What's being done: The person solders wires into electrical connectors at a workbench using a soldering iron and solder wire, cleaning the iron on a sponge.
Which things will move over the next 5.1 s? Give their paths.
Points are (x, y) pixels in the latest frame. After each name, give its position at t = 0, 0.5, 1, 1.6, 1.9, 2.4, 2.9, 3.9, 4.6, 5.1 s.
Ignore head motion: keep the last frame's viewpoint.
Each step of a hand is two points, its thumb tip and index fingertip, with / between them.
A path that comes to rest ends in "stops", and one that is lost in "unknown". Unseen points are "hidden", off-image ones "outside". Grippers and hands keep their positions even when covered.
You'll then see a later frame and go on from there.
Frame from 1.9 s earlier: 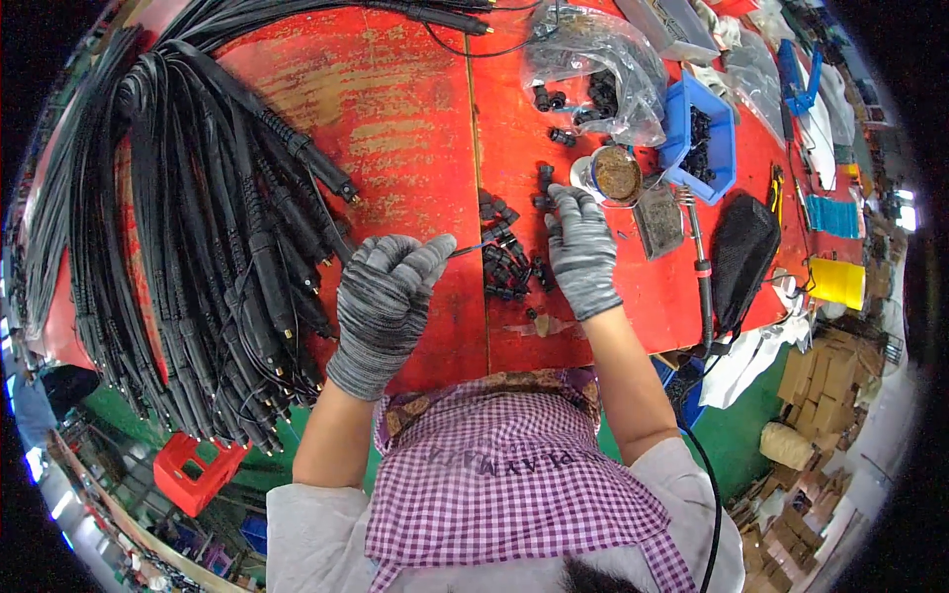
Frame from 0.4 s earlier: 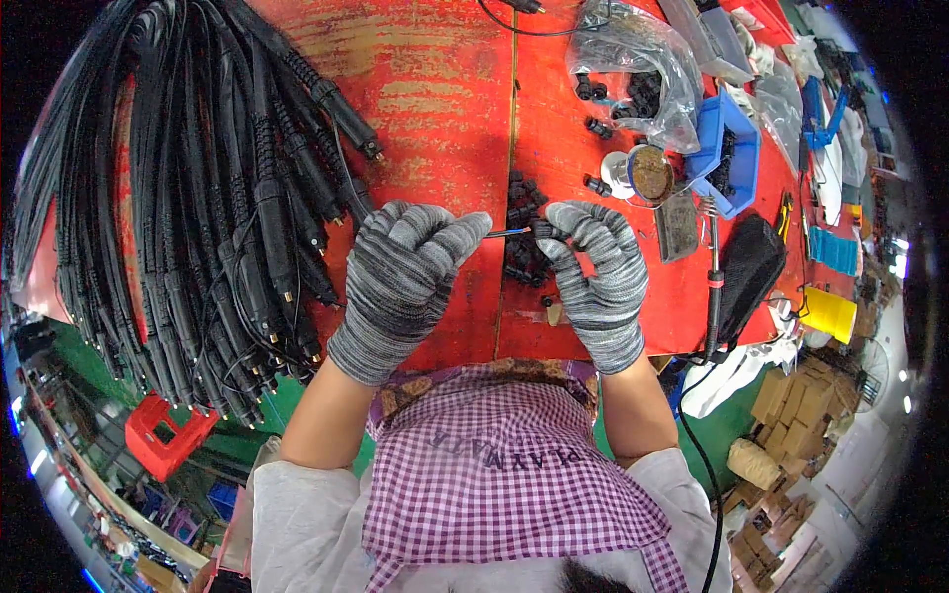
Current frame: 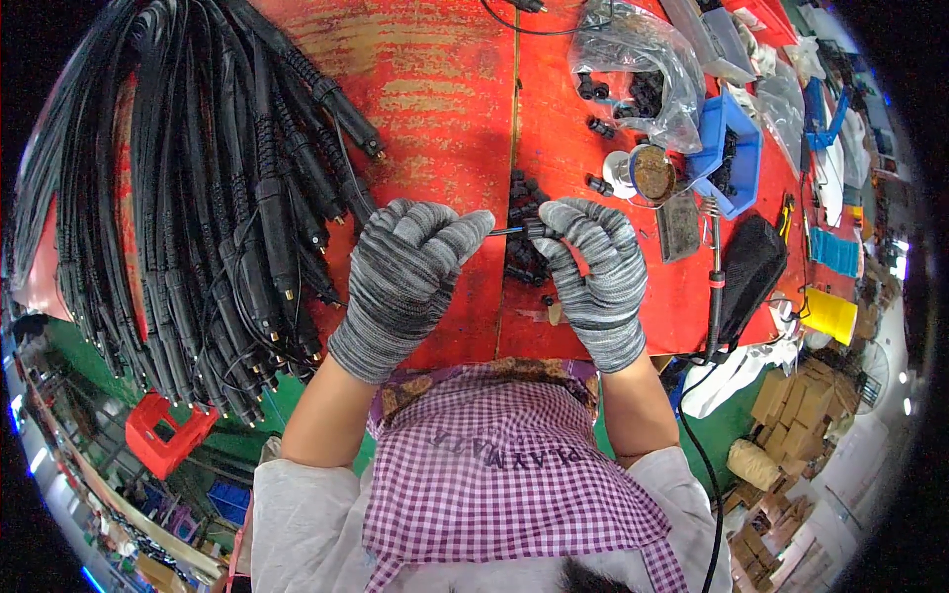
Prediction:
thin black cable with stripped wire ends: (501, 231) (473, 237) (506, 221) (496, 227) (524, 234) (526, 211) (510, 201) (491, 204) (502, 233) (509, 238)
black connector housing: (541, 230) (504, 235) (472, 227) (450, 232) (429, 252) (396, 285) (367, 315) stops
left hand: (463, 250)/(478, 220) (474, 254)/(486, 204) (473, 253)/(474, 199) (467, 243)/(471, 198) (515, 249)/(519, 211) (512, 236)/(517, 211) (499, 224)/(500, 204) (474, 225)/(475, 206) (485, 249)/(486, 235) (491, 252)/(490, 237)
right hand: (545, 246)/(552, 216) (522, 250)/(519, 219) (538, 243)/(576, 177) (520, 235)/(524, 221) (536, 245)/(542, 233) (535, 223)/(538, 211) (520, 210)/(520, 197) (506, 218)/(511, 188) (524, 233)/(515, 195) (539, 244)/(542, 219)

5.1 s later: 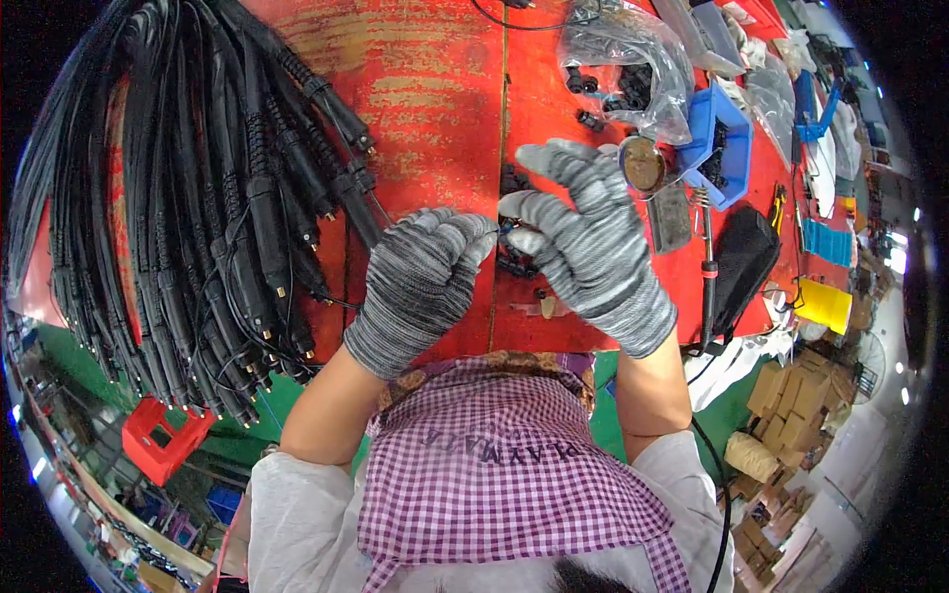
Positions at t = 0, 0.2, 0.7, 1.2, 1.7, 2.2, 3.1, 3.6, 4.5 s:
thin black cable with stripped wire ends: (500, 230) (501, 225) (503, 217) (519, 202) (528, 191) (517, 195) (513, 198) (513, 203) (514, 219)
round tin of brown flux: (642, 163) (642, 163) (642, 163) (642, 167) (572, 210) (550, 216) (544, 217) (577, 218) (564, 213)
left hand: (483, 244)/(481, 229) (481, 249)/(483, 231) (480, 230)/(488, 213) (495, 211)/(504, 193) (494, 208)/(510, 180) (487, 216)/(495, 187) (489, 219)/(493, 192) (488, 218)/(493, 196) (479, 228)/(494, 206)
right hand: (530, 235)/(533, 210) (522, 237)/(526, 214) (645, 196)/(670, 183) (608, 166)/(676, 158) (555, 240)/(603, 171) (543, 250)/(576, 175) (542, 248)/(571, 173) (558, 255)/(610, 181) (549, 255)/(591, 165)

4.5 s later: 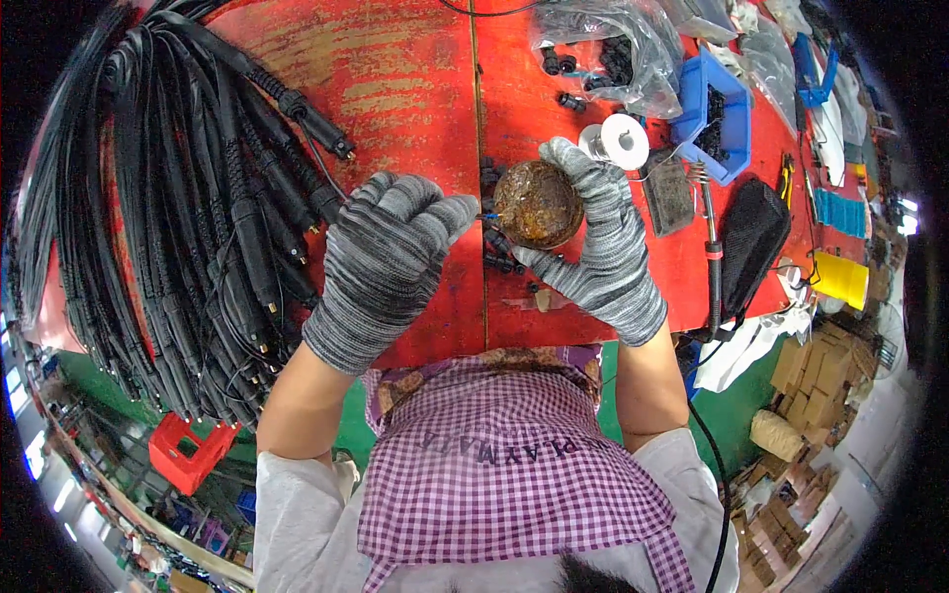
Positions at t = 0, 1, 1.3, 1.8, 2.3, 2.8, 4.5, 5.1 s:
thin black cable with stripped wire ends: (483, 216) (479, 215) (469, 223) (457, 222) (451, 222) (446, 227) (463, 229) (462, 225)
round tin of brown flux: (537, 205) (581, 192) (648, 178) (628, 142) stops
small black connector insert with metal pins: hidden hidden hidden hidden hidden (540, 234) (495, 225) (477, 215)
left hand: (447, 230)/(461, 205) (457, 226)/(461, 207) (446, 233)/(450, 221) (435, 239)/(442, 223) (433, 239)/(440, 222) (428, 244)/(433, 225) (434, 249)/(447, 224) (427, 244)/(441, 228)
right hand: (528, 250)/(559, 150) (549, 245)/(618, 148) (611, 184)/(674, 159) (592, 145)/(662, 132) (585, 213)/(594, 187) (555, 239)/(560, 227) (518, 230)/(503, 203) (494, 219)/(477, 194)

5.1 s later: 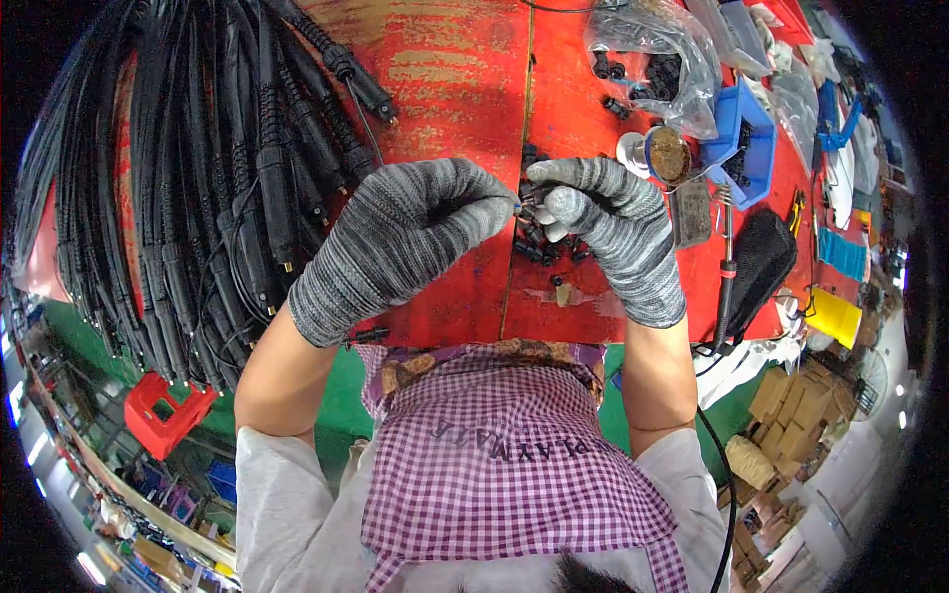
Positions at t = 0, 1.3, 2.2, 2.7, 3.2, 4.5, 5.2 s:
thin black cable with stripped wire ends: (517, 205) (520, 203) (517, 193) (521, 177) (524, 169) (507, 172) (508, 174)
small black connector insert with metal pins: (534, 197) (538, 195) (534, 185) (537, 175) (539, 166) (523, 165) (521, 168)
soldering iron with red and black handle: (728, 270) (728, 270) (728, 270) (728, 270) (728, 270) (768, 261) (763, 251)
left hand: (481, 218)/(494, 205) (494, 216)/(499, 208) (499, 209)/(500, 198) (504, 184)/(505, 188) (516, 178)/(517, 179) (499, 175)/(507, 180) (497, 175)/(505, 181)
right hand: (552, 204)/(535, 176) (549, 217)/(540, 162) (545, 208)/(536, 153) (613, 203)/(618, 155) (703, 275)/(694, 255) (777, 291)/(760, 258) (774, 281)/(757, 252)

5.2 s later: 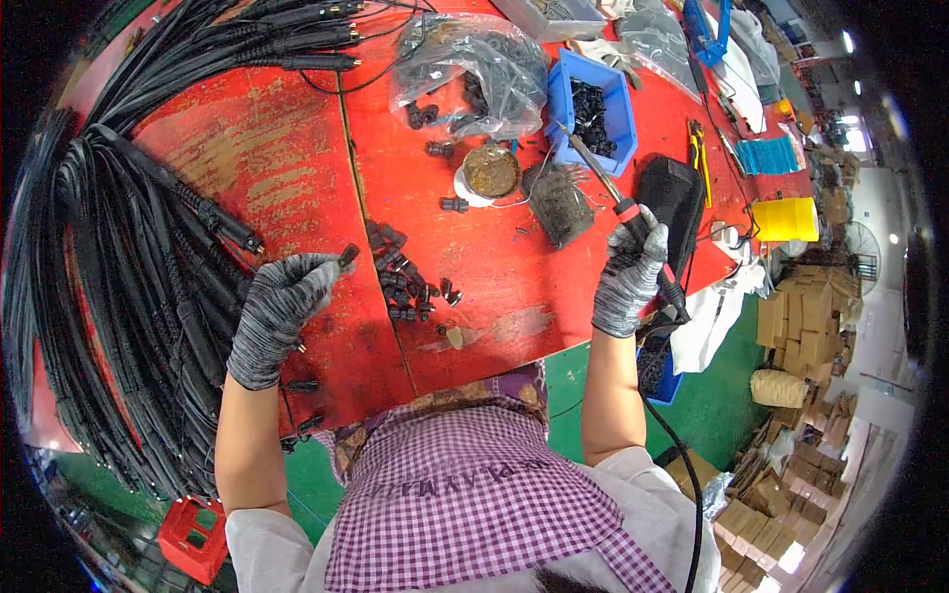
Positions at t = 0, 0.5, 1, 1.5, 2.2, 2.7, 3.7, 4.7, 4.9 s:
thin black cable with stripped wire ends: (340, 265) (340, 265) (340, 265) (347, 238) (332, 222) (332, 220) (330, 239) (342, 242) (343, 244)
small black connector insert with metal pins: (348, 255) (348, 255) (349, 254) (356, 226) (339, 208) (338, 207) (340, 227) (351, 229) (351, 233)
soldering iron with red and black handle: (627, 211) (629, 211) (634, 212) (538, 239) (479, 284) (477, 286) (658, 274) (585, 231) (585, 231)
left hand: (329, 271)/(341, 271) (330, 271)/(341, 269) (332, 272)/(344, 272) (339, 247)/(350, 242) (321, 234)/(339, 235) (323, 231)/(339, 230) (320, 247)/(336, 246) (331, 258)/(343, 251) (328, 262)/(343, 255)
right hand: (663, 230)/(638, 210) (664, 231)/(640, 211) (670, 232)/(645, 211) (592, 237)/(538, 234) (542, 302)/(510, 267) (537, 309)/(509, 272) (695, 285)/(670, 272) (485, 255)/(465, 243) (358, 229)/(355, 210)

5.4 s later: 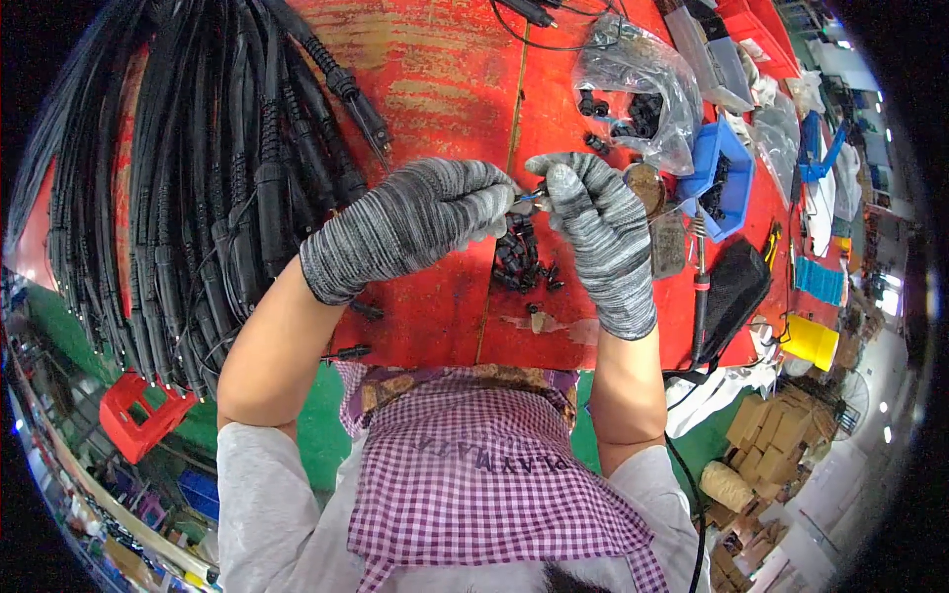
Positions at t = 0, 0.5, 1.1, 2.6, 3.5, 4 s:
thin black cable with stripped wire ends: (522, 197) (535, 198) (536, 206) stops
small black connector insert with metal pins: (543, 194) (556, 196) (555, 203) stops
left hand: (505, 197)/(518, 202) (515, 207)/(515, 218) (503, 216)/(522, 198) (518, 229)/(530, 209) stops
right hand: (556, 175)/(536, 174) (562, 205)/(558, 181) (570, 209)/(558, 192) (572, 222)/(567, 193) (568, 225)/(562, 193) (553, 227)/(562, 196)

